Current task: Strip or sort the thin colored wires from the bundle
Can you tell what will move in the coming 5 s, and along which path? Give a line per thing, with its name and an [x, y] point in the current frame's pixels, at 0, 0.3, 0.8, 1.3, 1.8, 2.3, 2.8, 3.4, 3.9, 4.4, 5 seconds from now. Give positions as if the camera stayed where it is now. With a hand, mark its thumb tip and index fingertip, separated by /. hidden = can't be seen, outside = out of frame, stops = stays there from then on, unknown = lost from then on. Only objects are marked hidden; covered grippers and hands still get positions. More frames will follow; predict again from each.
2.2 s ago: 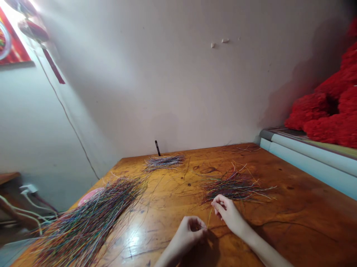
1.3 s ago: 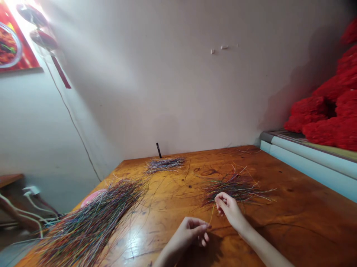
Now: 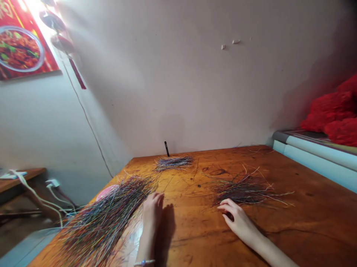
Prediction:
thin orange wire: hidden hidden hidden hidden hidden hidden [172, 208] [205, 217] [212, 221] [215, 217] [214, 214]
left hand: [160, 200]/[164, 197] [161, 209]/[164, 204] [151, 211]/[154, 207] [160, 201]/[158, 197] [171, 210]/[173, 207] [172, 207]/[176, 212] [167, 211]/[172, 207] [201, 215]/[204, 217] [214, 226]/[219, 230] [215, 221]/[216, 220] [211, 213]/[213, 216]
right hand: [226, 215]/[217, 212] [224, 215]/[217, 213] [223, 214]/[216, 215] [223, 215]/[216, 215] [222, 217]/[215, 217] [222, 217]/[215, 218] [222, 219]/[215, 220] [217, 223]/[210, 217] [213, 221]/[212, 225] [219, 213]/[217, 216] [220, 219]/[214, 222]

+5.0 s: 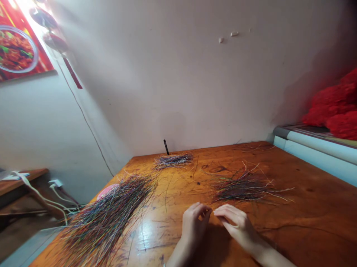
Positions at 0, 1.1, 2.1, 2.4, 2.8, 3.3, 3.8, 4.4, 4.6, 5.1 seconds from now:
thin orange wire: [213, 211] [214, 209] [215, 207] [215, 207] [217, 209] [217, 212] [216, 219] [217, 215] [217, 216] [216, 213]
left hand: [210, 211]/[212, 214] [214, 213]/[211, 213] [212, 210]/[207, 222] [212, 210]/[201, 213] [214, 212]/[216, 219] [215, 217]/[221, 220] [220, 218]/[217, 212] [218, 216]/[217, 222] [217, 214]/[217, 220] [217, 214]/[217, 218]
right hand: [219, 217]/[213, 219] [216, 210]/[217, 212] [217, 208]/[219, 209] [217, 208]/[219, 208] [217, 207]/[219, 208] [218, 208]/[220, 208] [217, 211]/[220, 211] [219, 205]/[217, 207] [218, 209]/[215, 208] [216, 210]/[216, 212]

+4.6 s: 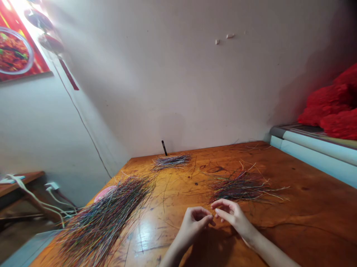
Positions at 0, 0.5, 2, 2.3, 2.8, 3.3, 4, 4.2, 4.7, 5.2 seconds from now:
left hand: [214, 215]/[214, 221] [214, 214]/[214, 219] [212, 214]/[208, 220] [211, 214]/[208, 220] [212, 217]/[208, 224] [213, 219]/[209, 226] [213, 218]/[209, 225] [213, 221]/[210, 227] [211, 225]/[214, 230] [210, 216]/[206, 223]
right hand: [215, 209]/[212, 208] [213, 210]/[213, 212] [216, 214]/[211, 217] [213, 214]/[213, 218] [213, 217]/[214, 219] [214, 219]/[214, 221] [213, 215]/[215, 221] [212, 214]/[218, 226] [211, 214]/[218, 226] [215, 217]/[209, 215]

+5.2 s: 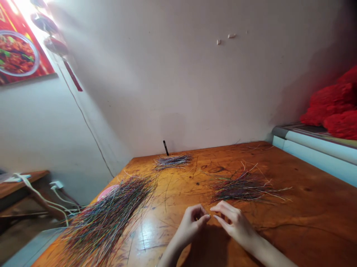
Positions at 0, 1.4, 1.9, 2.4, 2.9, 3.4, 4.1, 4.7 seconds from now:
left hand: [211, 216]/[207, 222] [214, 215]/[213, 222] [212, 212]/[212, 214] [215, 217]/[215, 219] [214, 217]/[215, 222] [214, 217]/[215, 224] [213, 223]/[218, 227] [214, 218]/[216, 224]
right hand: [216, 216]/[210, 215] [214, 212]/[213, 214] [216, 212]/[211, 212] [215, 211]/[216, 217] [217, 214]/[216, 217] [215, 215]/[215, 219] [217, 219]/[217, 218] [216, 214]/[218, 214]

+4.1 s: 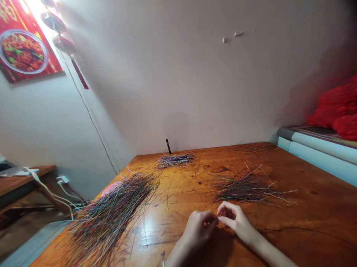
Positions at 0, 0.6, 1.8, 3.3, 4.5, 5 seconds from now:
thin orange wire: [218, 218] [218, 215] [216, 205] [128, 207] hidden hidden
left hand: [216, 222]/[220, 226] [217, 217]/[218, 223] [206, 208]/[206, 217] [134, 203]/[134, 203] [142, 204]/[141, 201] [139, 200]/[138, 198]
right hand: [220, 219]/[219, 218] [219, 213]/[221, 213] [227, 201]/[230, 200] [227, 202]/[226, 203] [225, 206]/[223, 207] [224, 208]/[222, 208]

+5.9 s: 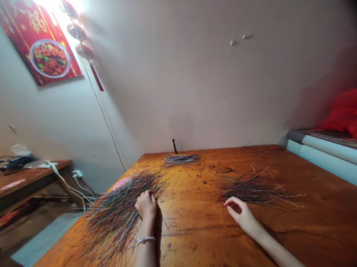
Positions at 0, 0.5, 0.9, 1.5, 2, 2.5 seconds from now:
left hand: [152, 194]/[152, 194] [146, 192]/[146, 189] [152, 193]/[151, 186] [188, 198]/[187, 188] [168, 193]/[163, 189] [173, 190]/[174, 182]
right hand: [228, 207]/[226, 208] [228, 207]/[226, 208] [230, 213]/[223, 208] [226, 212]/[219, 197] stops

